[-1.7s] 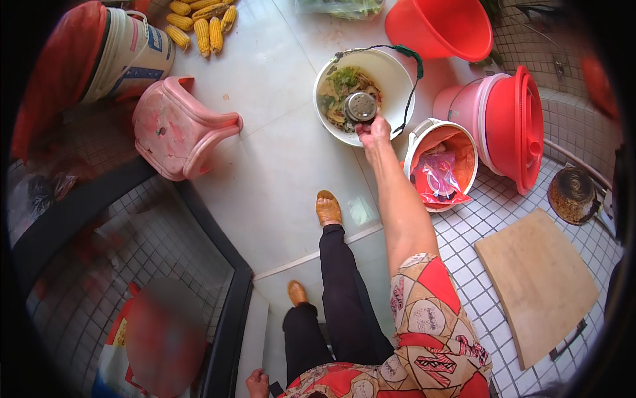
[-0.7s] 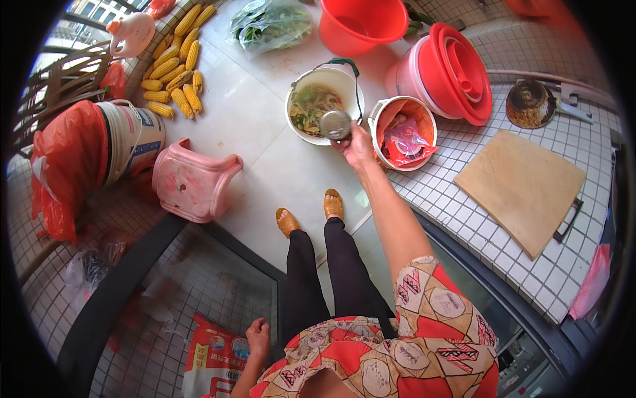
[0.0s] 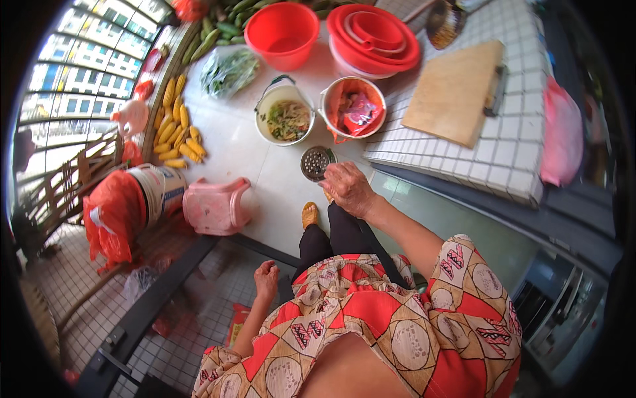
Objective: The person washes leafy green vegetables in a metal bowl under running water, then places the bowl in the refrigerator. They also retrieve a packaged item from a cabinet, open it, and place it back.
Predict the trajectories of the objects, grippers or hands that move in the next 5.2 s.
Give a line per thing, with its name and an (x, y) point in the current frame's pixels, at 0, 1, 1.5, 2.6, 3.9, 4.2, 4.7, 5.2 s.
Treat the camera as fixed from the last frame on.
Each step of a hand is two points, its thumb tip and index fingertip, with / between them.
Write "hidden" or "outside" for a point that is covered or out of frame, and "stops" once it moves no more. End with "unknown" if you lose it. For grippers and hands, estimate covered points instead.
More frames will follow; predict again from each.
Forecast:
round metal sink strainer: (317, 164) (524, 296) (568, 248) (520, 156) hidden hidden hidden hidden
green and silver detergent pouch: hidden hidden hidden hidden (468, 191) (468, 191) (481, 205) (523, 242)
light blue plastic clip: hidden hidden hidden hidden (475, 183) (475, 183) (487, 195) (530, 239)
left hand: (274, 265)/(274, 262) (520, 289)/(514, 274) (544, 234)/(553, 225) (529, 234)/(529, 228) (467, 303)/(462, 301) (484, 272)/(485, 266) (488, 246)/(484, 243) (512, 231)/(514, 233)
right hand: (325, 184)/(329, 177) (512, 307)/(518, 306) (558, 261)/(563, 260) (519, 176)/(513, 172) (485, 212)/(481, 210) (467, 191)/(465, 191) (482, 207)/(480, 205) (523, 255)/(527, 246)

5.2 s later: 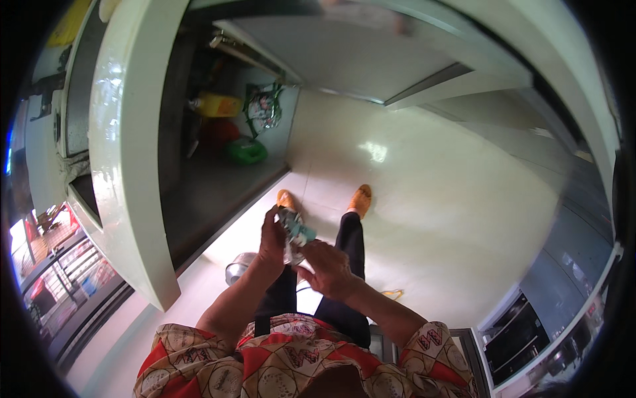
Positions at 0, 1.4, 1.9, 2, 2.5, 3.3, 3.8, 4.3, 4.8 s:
green and silver detergent pouch: (291, 237) (282, 291) (295, 182) (292, 182) (300, 187) (336, 205) (334, 194) (358, 203) (364, 202)
light blue plastic clip: (300, 233) (324, 301) (350, 144) (348, 142) (361, 146) (379, 176) (406, 225) (391, 227) (383, 227)
gray cabinet door: (353, 55) (258, 136) (204, 152) stops
dishwasher door: (472, 104) (472, 104) (417, 68) (412, 70) (385, 158) (378, 159) stops
left hand: (275, 207)/(300, 213) (249, 245)/(291, 245) (239, 150)/(272, 143) (235, 149)/(267, 143) (259, 176)/(270, 145) (306, 190)/(305, 171) (305, 179)/(305, 171) (335, 190)/(338, 186) (338, 197)/(346, 194)
right hand: (299, 270)/(298, 250) (279, 222)/(280, 213) (508, 90)/(504, 86) (500, 107)/(498, 102) (406, 237)/(402, 235) (390, 163)/(390, 177) (392, 225)/(400, 216) (384, 216)/(383, 213) (392, 202)/(384, 203)

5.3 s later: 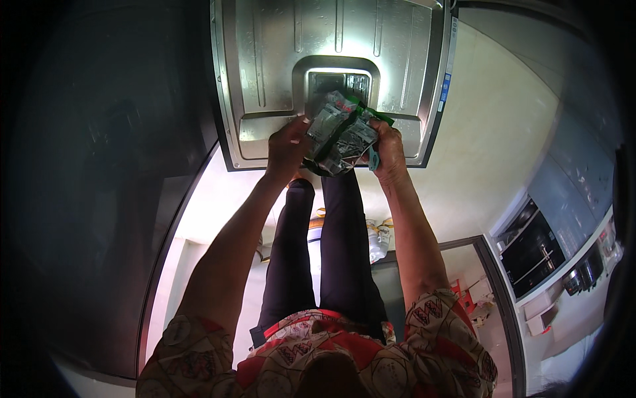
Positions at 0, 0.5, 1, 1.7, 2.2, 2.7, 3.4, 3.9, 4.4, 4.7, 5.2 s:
green and silver detergent pouch: (342, 134) (341, 128) (342, 119) (336, 128) (329, 121) (336, 120) (335, 116) (334, 125) (332, 120) (336, 120) (339, 124)
light blue plastic clip: (374, 158) (378, 146) (377, 135) hidden hidden hidden hidden hidden hidden hidden hidden
left hand: (310, 137)/(309, 122) (317, 114)/(319, 121) (317, 105)/(320, 112) (311, 106)/(309, 115) (306, 98)/(309, 108) (315, 98)/(315, 106) (313, 99)/(312, 107) (313, 106)/(312, 117) (310, 103)/(310, 112) (311, 102)/(313, 110) (316, 104)/(317, 115)
right hand: (375, 120)/(364, 125) (380, 107)/(364, 109) (381, 100)/(366, 93) (350, 99)/(350, 95) (348, 89)/(348, 93) (354, 86)/(354, 91) (351, 82)/(348, 89) (355, 93)/(352, 96) (349, 89)/(345, 89) (350, 88)/(347, 89) (354, 93)/(351, 96)

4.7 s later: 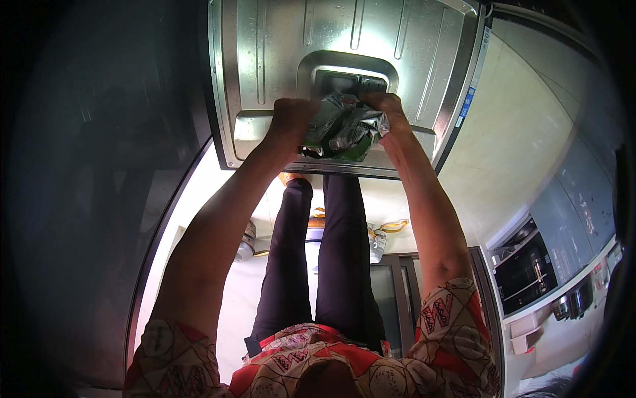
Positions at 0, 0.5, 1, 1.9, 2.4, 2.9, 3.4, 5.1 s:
green and silver detergent pouch: (344, 127) (347, 131) (344, 131) (334, 141) (324, 186) (304, 209) (280, 224) (188, 365)
gray detergent dispenser lid: hidden hidden hidden hidden (336, 111) (337, 97) (343, 87) hidden
left hand: (317, 103)/(319, 113) (322, 106)/(323, 119) (322, 108)/(316, 124) (313, 116)/(309, 127) (313, 177)/(324, 164) (275, 208)/(286, 190) (255, 228)/(262, 212) (165, 359)/(160, 358)
right hand: (363, 91)/(361, 92) (367, 97)/(364, 100) (360, 105)/(354, 100) (361, 105)/(356, 113) (346, 199)/(354, 199) (339, 126)/(330, 76) (343, 138)/(362, 118) unknown

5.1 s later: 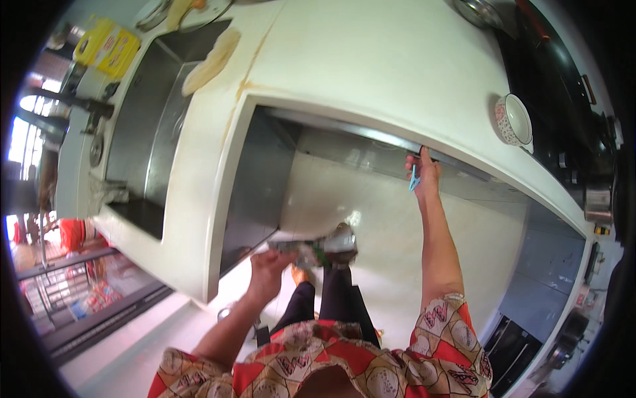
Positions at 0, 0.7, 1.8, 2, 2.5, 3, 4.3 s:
green and silver detergent pouch: (313, 250) (186, 261) (156, 330) (169, 335) (175, 343) (173, 348) (198, 360)
light blue plastic clip: (413, 178) (257, 299) hidden hidden hidden hidden (173, 355)
dishwasher door: (383, 151) (355, 239) stops
left hand: (285, 264)/(296, 253) (163, 299)/(139, 255) (143, 308)/(129, 292) (152, 317)/(139, 297) (146, 323)/(143, 309) (145, 330)/(151, 319) (174, 348)/(171, 339)
right hand: (424, 145)/(417, 154) (214, 256)/(214, 254) (134, 328)/(126, 314) (138, 328)/(143, 316) (142, 335)/(142, 316) (173, 349)/(157, 333) (133, 333)/(133, 325)

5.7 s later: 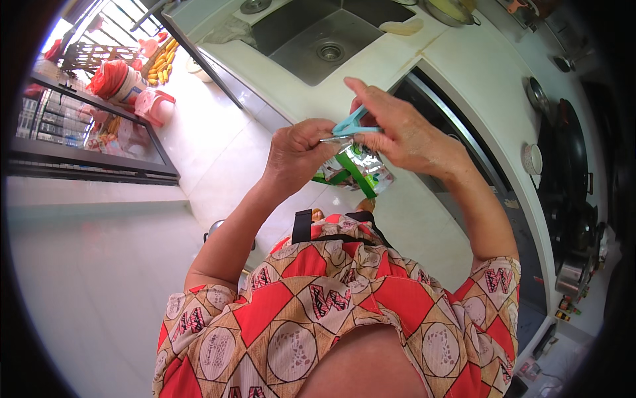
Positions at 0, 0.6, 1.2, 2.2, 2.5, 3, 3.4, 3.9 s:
green and silver detergent pouch: (354, 167) (350, 160) (343, 162) (304, 225) (316, 215) (333, 178) (330, 186) (309, 149)
light blue plastic clip: (355, 123) (351, 129) (342, 125) (290, 212) (301, 204) (320, 176) (320, 182) (298, 154)
gray cabinet door: hidden hidden hidden (350, 125) (367, 132) (424, 139) (416, 142) (416, 142)
left hand: (334, 146)/(335, 132) (329, 150)/(325, 129) (321, 151)/(322, 136) (289, 220)/(287, 220) (303, 213)/(299, 214) (326, 174)/(326, 175) (323, 182)/(324, 185) (309, 164)/(302, 160)
right hand: (360, 135)/(350, 82) (353, 135)/(345, 111) (342, 139)/(337, 107) (349, 118)/(345, 109) (391, 127)/(389, 135) (450, 145)/(457, 128) (450, 178)/(457, 165) (447, 199)/(453, 189)

